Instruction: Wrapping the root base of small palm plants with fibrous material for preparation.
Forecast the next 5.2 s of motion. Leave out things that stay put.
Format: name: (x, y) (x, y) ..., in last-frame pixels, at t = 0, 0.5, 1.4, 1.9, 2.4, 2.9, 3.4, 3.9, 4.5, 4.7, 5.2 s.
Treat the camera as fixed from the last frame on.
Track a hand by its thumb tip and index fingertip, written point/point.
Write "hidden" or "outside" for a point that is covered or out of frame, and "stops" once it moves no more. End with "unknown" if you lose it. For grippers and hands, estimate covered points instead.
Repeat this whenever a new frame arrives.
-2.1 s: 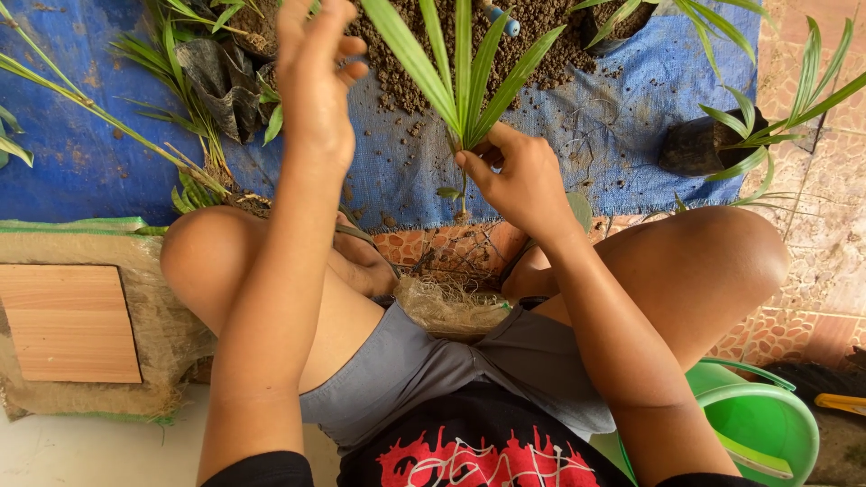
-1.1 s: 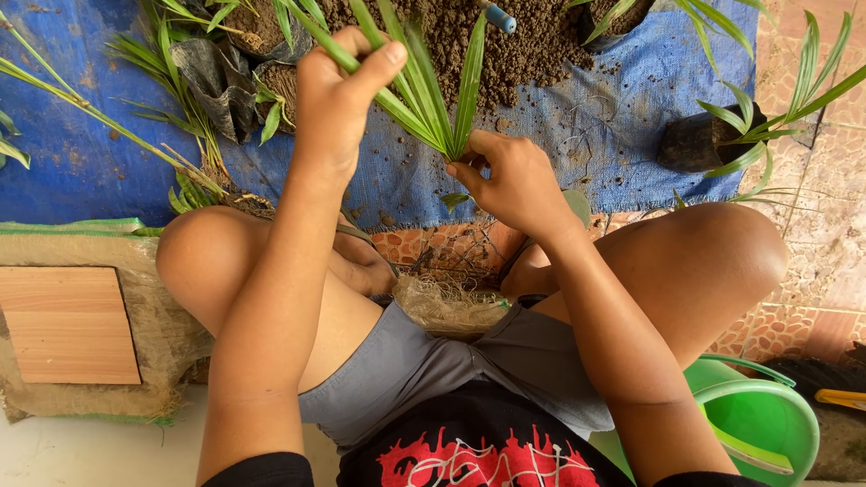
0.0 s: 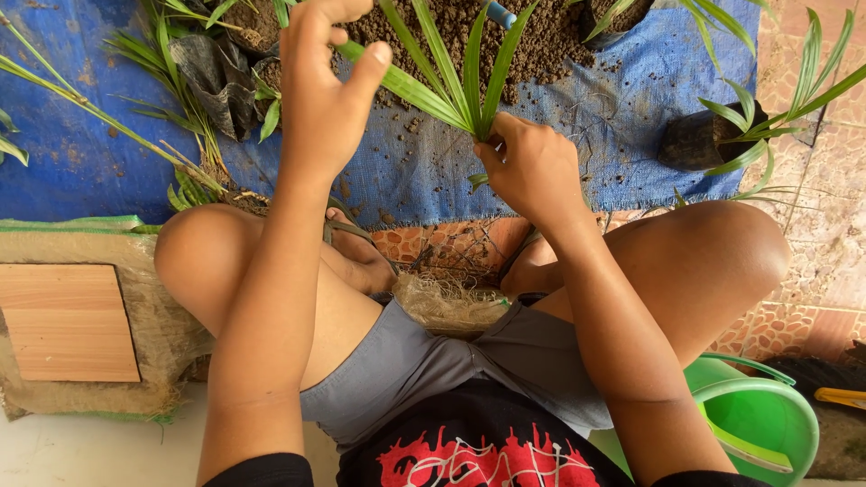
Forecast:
small palm seedling: (478, 130) (463, 146) (476, 121) (463, 138) (471, 135) (485, 112) (494, 103) (452, 90) (482, 87) stops
left hand: (381, 54)/(367, 7) (416, 71)/(408, 61) (414, 71)/(370, 17) (372, 27)/(368, 21) outside (441, 136)/(443, 96) (460, 133)/(451, 138) (449, 99)/(452, 105) (444, 90)/(444, 49) (444, 92)/(449, 97) (419, 66)/(424, 71)
right hand: (486, 146)/(492, 142) (477, 160)/(481, 157) (479, 142)/(481, 132) (473, 159)/(476, 152) (479, 152)/(485, 146) (472, 135)/(479, 127) (481, 124)/(484, 112) (463, 156)/(461, 145) (475, 134)/(480, 124) stops

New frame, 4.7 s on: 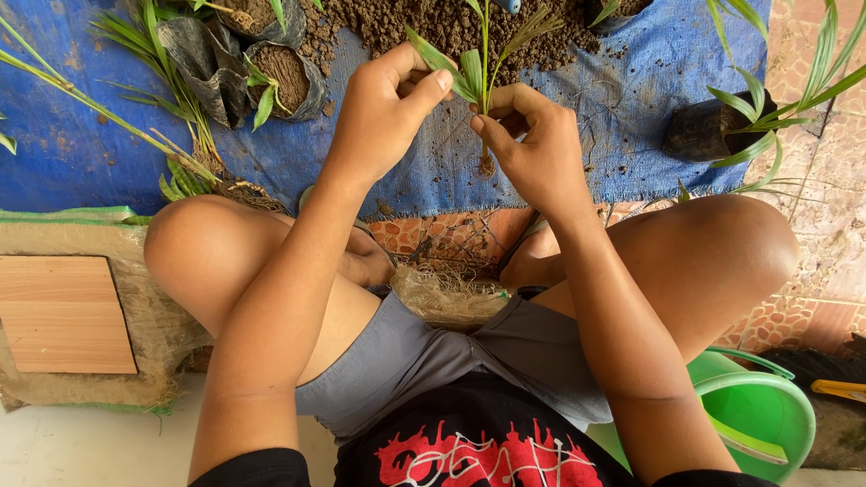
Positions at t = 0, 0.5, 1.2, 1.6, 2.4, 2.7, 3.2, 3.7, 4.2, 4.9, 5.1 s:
small palm seedling: (484, 74) (485, 74) (487, 71) (480, 69) (454, 77) (459, 75) (486, 72) (477, 71) stops
left hand: (446, 79)/(450, 85) (420, 51)/(425, 57) (414, 62)/(424, 33) (455, 79)/(467, 67) (409, 34)/(418, 35) (383, 22)/(393, 13) (468, 119)/(470, 100) (438, 65)/(431, 84) (455, 75)/(457, 90) (434, 85)/(431, 50) (436, 70)/(431, 33)
right hand: (477, 123)/(482, 113) (476, 123)/(483, 118) (478, 122)/(480, 111) (473, 122)/(465, 109) (464, 137)/(458, 130) (469, 134)/(461, 126) (478, 117)/(477, 107) (473, 123)/(471, 113) (475, 123)/(476, 112) stops

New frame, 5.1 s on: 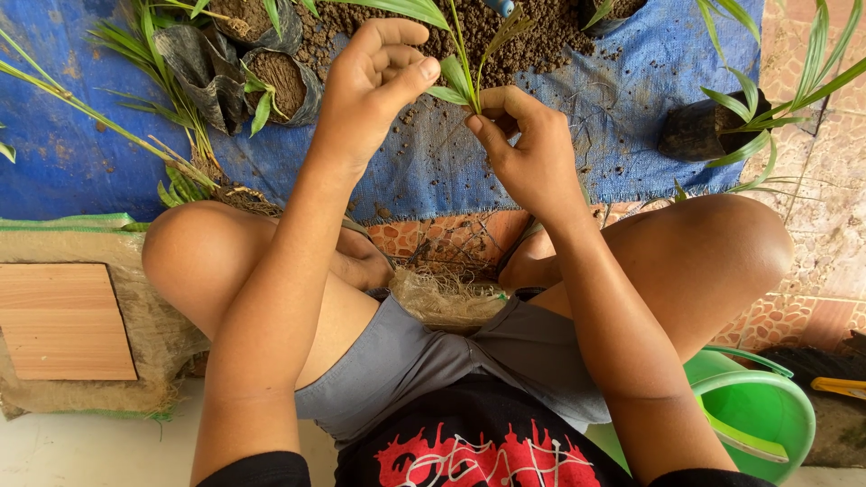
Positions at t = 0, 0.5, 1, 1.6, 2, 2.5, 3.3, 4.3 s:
left hand: (430, 72)/(425, 35) (438, 92)/(440, 51) (392, 50)/(385, 36) (370, 30)/(363, 12) (391, 60)/(396, 15) (385, 85)/(400, 55) (345, 21)/(368, 30) (431, 92)/(432, 65)

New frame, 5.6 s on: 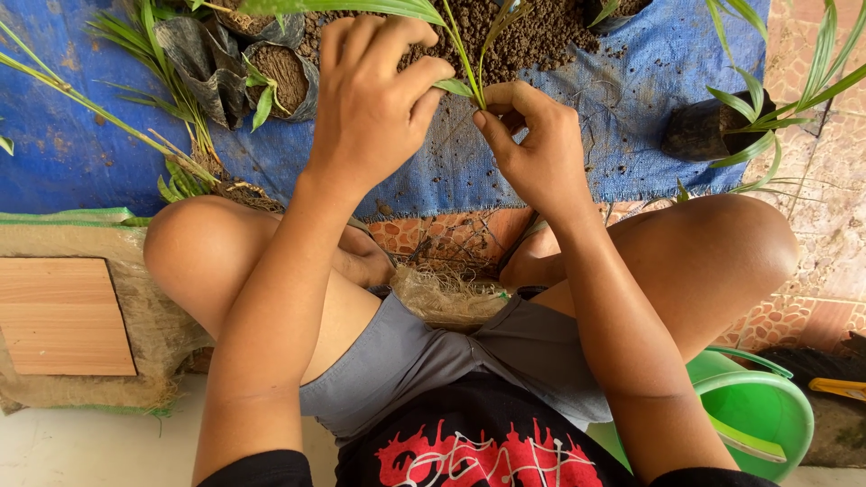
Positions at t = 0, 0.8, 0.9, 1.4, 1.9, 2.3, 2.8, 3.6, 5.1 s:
small palm seedling: (468, 70) (465, 71) (466, 70) (458, 70) (441, 76) (436, 76) (458, 73) (455, 78) (547, 57)
left hand: (435, 66)/(440, 72) (417, 56)/(411, 62) (406, 43)/(406, 41) (453, 82)/(451, 61) (348, 10)/(354, 4) outside (376, 59)/(380, 65) (404, 82)/(423, 66) (478, 140)/(481, 97)
right hand: (480, 119)/(481, 102) (483, 116)/(483, 100) (483, 115)/(484, 100) (478, 127)/(483, 106) (474, 129)/(479, 111) (498, 122)/(498, 118) (499, 127)/(496, 115) (474, 132)/(479, 112) (502, 91)/(518, 84)

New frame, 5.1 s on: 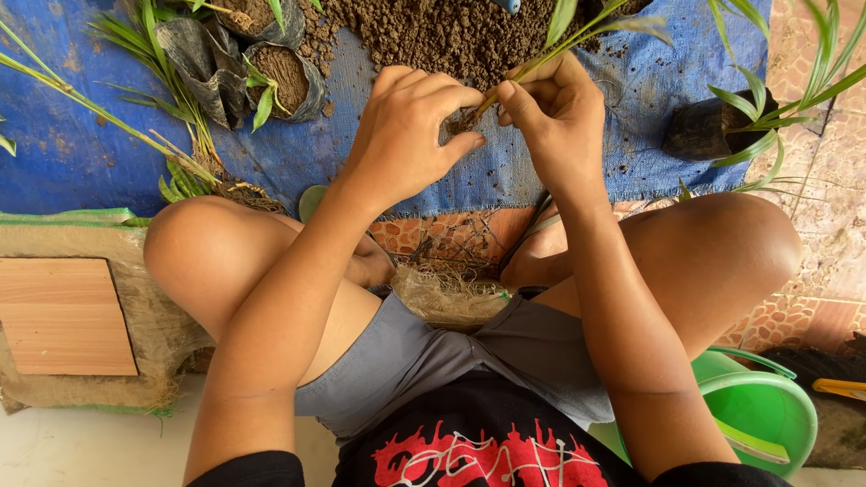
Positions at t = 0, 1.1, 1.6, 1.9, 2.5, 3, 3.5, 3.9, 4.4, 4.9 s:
small palm seedling: (547, 57) (552, 59) (542, 58) (554, 61) (541, 52) (527, 53) (525, 56) (530, 51) (531, 54) (550, 50)
left hand: (478, 139)/(481, 96) (469, 114)/(463, 118) (474, 120)/(476, 117) (480, 133)/(469, 128) (474, 126)/(474, 124) (483, 144)/(469, 135) (481, 137)/(463, 127) (470, 127)/(465, 119) (464, 118)/(463, 118) (472, 114)/(476, 111)
right hand: (502, 90)/(518, 83) (505, 100)/(512, 77) (488, 106)/(495, 84) (491, 114)/(496, 82) (496, 98)/(497, 88) (501, 94)/(491, 87) (497, 98)/(487, 89) (493, 97)/(493, 95) (492, 98)/(498, 101) (494, 103)/(493, 92)

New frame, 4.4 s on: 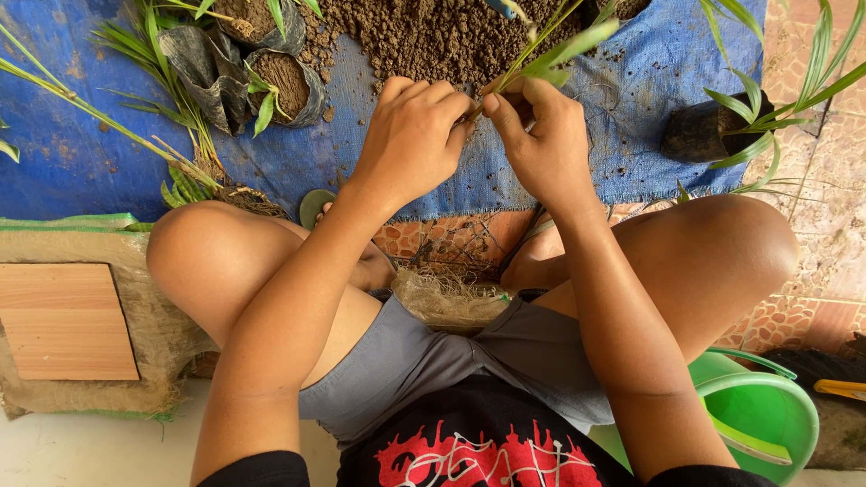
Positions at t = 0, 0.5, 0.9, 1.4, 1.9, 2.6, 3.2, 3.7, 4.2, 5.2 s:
small palm seedling: (528, 57) (546, 53) (544, 48) (542, 57) (551, 65) (541, 65) (534, 56) (528, 57) (534, 57) (560, 131)
left hand: (462, 120)/(461, 121) (470, 117)/(473, 114) (473, 122)/(476, 116) (469, 115)/(472, 111) (475, 124)/(469, 120) (471, 125)/(473, 121) (472, 124)/(470, 118) (475, 129)/(460, 127) (473, 126)/(466, 125) (421, 138)/(424, 139)
right hand: (489, 101)/(495, 104) (491, 106)/(490, 96) (488, 103)/(491, 94) (483, 107)/(491, 101) (483, 107)/(491, 103) (489, 108)/(492, 84) (486, 111)/(489, 98) (479, 111)/(483, 94) (487, 108)/(488, 99) (464, 137)/(462, 111)

